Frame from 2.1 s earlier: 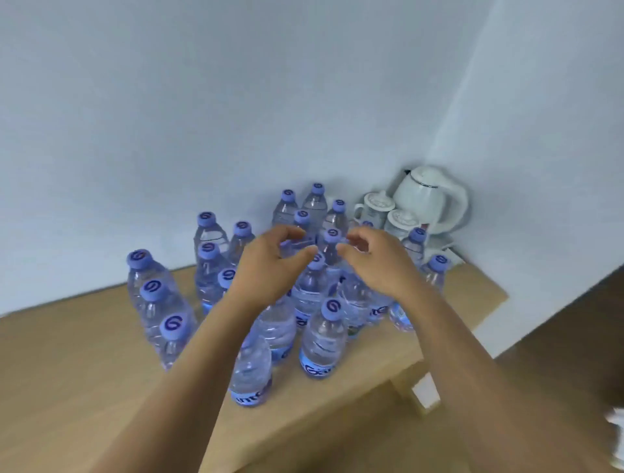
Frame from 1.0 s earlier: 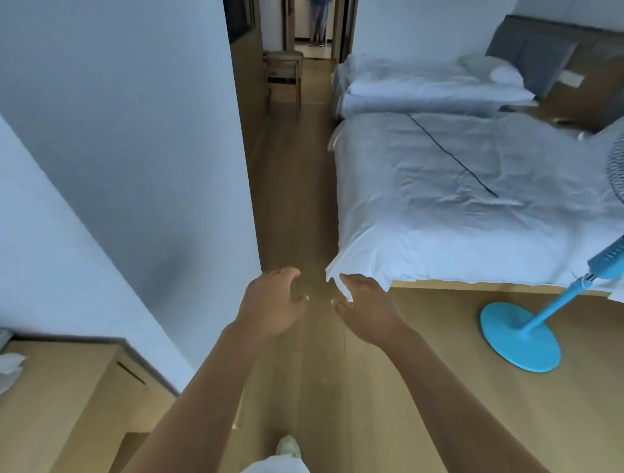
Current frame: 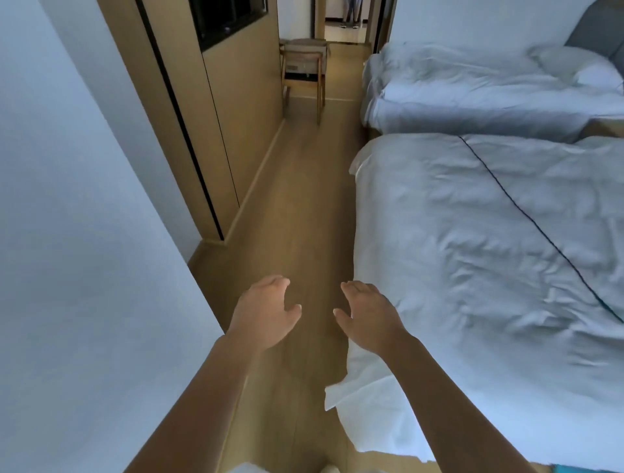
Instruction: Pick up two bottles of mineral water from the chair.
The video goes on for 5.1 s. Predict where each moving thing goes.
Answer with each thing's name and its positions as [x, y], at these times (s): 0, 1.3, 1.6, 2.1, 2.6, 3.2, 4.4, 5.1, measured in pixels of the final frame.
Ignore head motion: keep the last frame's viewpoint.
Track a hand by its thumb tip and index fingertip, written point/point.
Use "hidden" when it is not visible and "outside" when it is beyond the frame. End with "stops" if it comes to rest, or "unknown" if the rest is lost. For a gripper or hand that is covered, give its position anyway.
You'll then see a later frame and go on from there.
left hand: [300, 300]/[287, 274] [307, 103]/[302, 98] [314, 86]/[309, 81] [308, 59]/[303, 56] [306, 49]/[302, 47] [309, 33]/[305, 31] [292, 28]/[290, 30] [291, 35]/[288, 38]
right hand: [333, 302]/[340, 277] [324, 109]/[327, 105] [328, 88]/[329, 82] [320, 67]/[322, 63] [317, 57]/[320, 54] [318, 40]/[320, 38] [294, 38]/[294, 40] [290, 47]/[292, 48]

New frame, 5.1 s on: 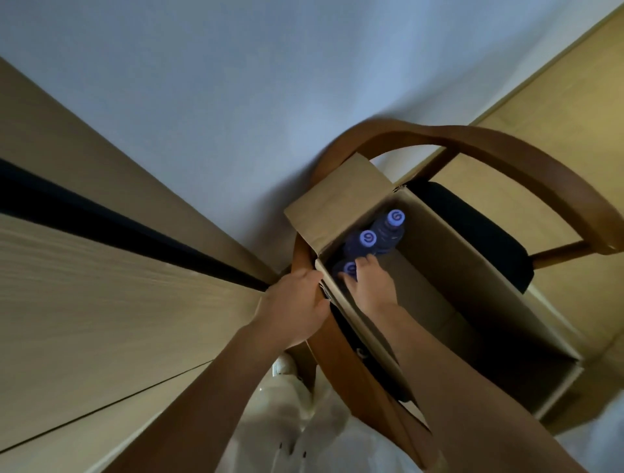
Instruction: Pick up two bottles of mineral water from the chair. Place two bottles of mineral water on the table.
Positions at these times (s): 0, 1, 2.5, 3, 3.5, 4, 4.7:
clear water bottle with blue cap: [345, 272] [302, 304] [166, 454] hidden hidden hidden hidden
clear water bottle with blue cap: [360, 246] [360, 246] [295, 391] outside hidden hidden hidden
left hand: [330, 290]/[325, 267] [340, 338]/[300, 290] [244, 425]/[203, 379] outside unknown
right hand: [341, 269]/[353, 265] [364, 250]/[376, 242] [268, 372]/[269, 350] outside unknown

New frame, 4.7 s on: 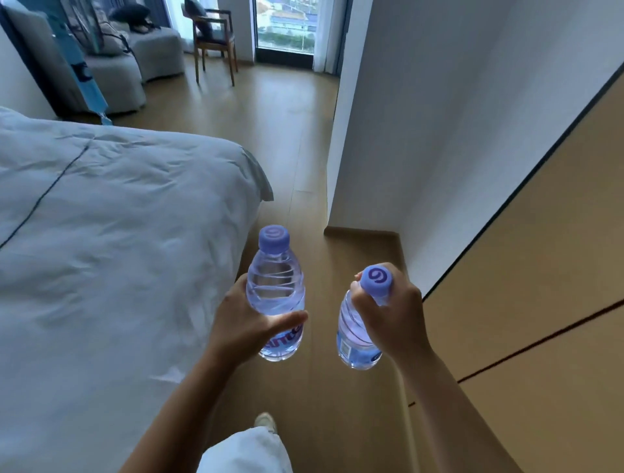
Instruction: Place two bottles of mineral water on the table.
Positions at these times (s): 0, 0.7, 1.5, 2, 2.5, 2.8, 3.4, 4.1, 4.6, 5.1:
clear water bottle with blue cap: [276, 295] [277, 137] [281, 72] [277, 53] [296, 37] [301, 33] [304, 15] [328, 9] [356, 4] [379, 6]
clear water bottle with blue cap: [363, 320] [326, 136] [309, 67] [302, 48] [316, 32] [320, 30] [315, 9] [338, 2] outside outside
left hand: [307, 318]/[289, 282] [295, 129]/[282, 118] [292, 60]/[283, 58] [285, 42]/[280, 42] [303, 29]/[299, 26] [307, 23]/[304, 25] [307, 9]/[307, 8] [329, 4]/[330, 4] [355, 3]/[358, 3] [377, 9]/[381, 10]
right hand: [359, 282]/[360, 285] [321, 114]/[325, 122] [307, 54]/[310, 57] [301, 38]/[305, 43] [316, 22]/[319, 26] [321, 23]/[323, 25] [319, 4]/[321, 11] outside/[343, 3] outside outside

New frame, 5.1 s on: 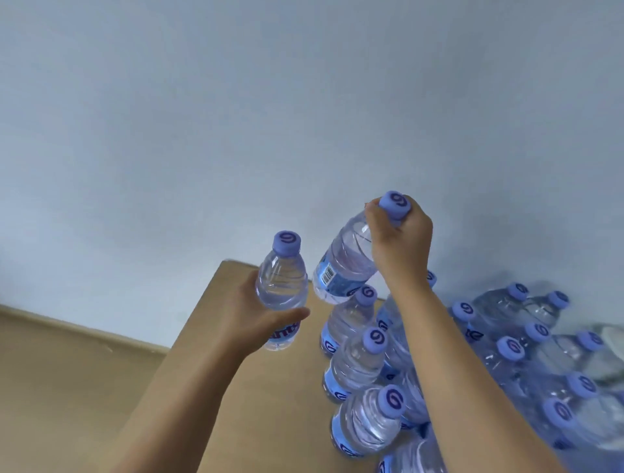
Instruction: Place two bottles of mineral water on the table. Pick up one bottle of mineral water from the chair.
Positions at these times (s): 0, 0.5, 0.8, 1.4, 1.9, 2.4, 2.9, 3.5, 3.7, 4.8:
clear water bottle with blue cap: [282, 291] [309, 299] [312, 300] [381, 386] hidden hidden hidden hidden hidden hidden
clear water bottle with blue cap: [355, 252] [364, 260] [366, 271] [461, 357] hidden hidden hidden hidden hidden hidden
left hand: [304, 310]/[287, 285] [322, 326]/[310, 297] [330, 327]/[310, 286] outside unknown
right hand: [372, 208]/[374, 222] [365, 251]/[379, 257] [372, 260]/[384, 262] outside unknown

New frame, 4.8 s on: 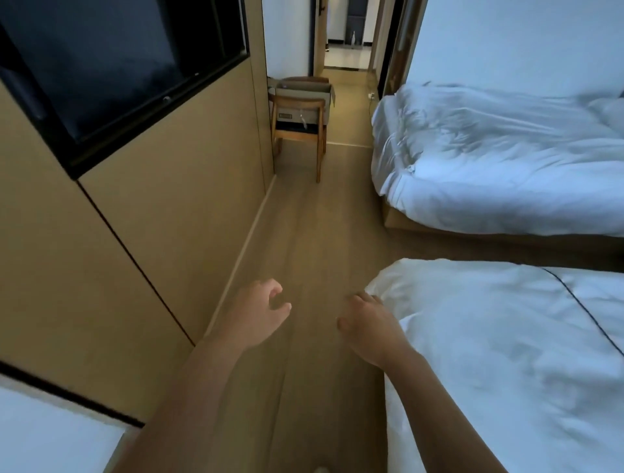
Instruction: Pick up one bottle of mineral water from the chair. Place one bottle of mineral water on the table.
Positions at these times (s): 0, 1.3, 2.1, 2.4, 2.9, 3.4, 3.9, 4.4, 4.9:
clear water bottle with blue cap: hidden [285, 90] [285, 90] [285, 90] [285, 90] [285, 90] [285, 92] [285, 51] [297, 56]
left hand: [291, 299]/[283, 286] [301, 105]/[298, 103] [301, 74]/[298, 74] [292, 64]/[290, 64] [289, 68]/[286, 70] [287, 71]/[284, 74] [286, 74]/[283, 77] [288, 63]/[278, 63] [302, 57]/[284, 52]
right hand: [341, 314]/[342, 300] [312, 112]/[314, 109] [312, 76]/[313, 76] [303, 67]/[303, 67] [293, 73]/[293, 73] [286, 86]/[286, 85] [283, 87]/[284, 87] [282, 42]/[284, 45] [296, 40]/[295, 42]

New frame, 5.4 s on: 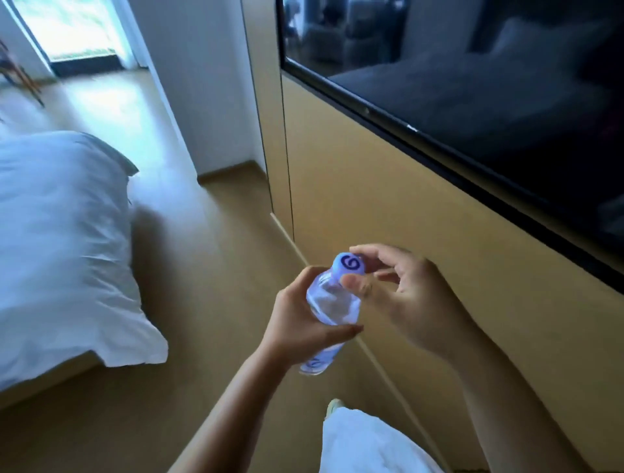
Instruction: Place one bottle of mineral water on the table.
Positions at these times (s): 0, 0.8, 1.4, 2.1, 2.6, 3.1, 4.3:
clear water bottle with blue cap: [331, 310] [184, 169] [131, 114] [104, 74] [73, 49] [74, 38] [72, 16]
left hand: [358, 324]/[341, 285] [200, 153]/[181, 149] [143, 99]/[128, 100] [111, 61]/[100, 64] [81, 38]/[69, 37] [80, 29]/[73, 29] [74, 9]/[71, 10]
right hand: [334, 274]/[340, 256] [213, 158]/[209, 150] [159, 106]/[160, 103] [131, 71]/[130, 71] [94, 50]/[97, 50] [93, 41]/[95, 40] [87, 16]/[91, 17]

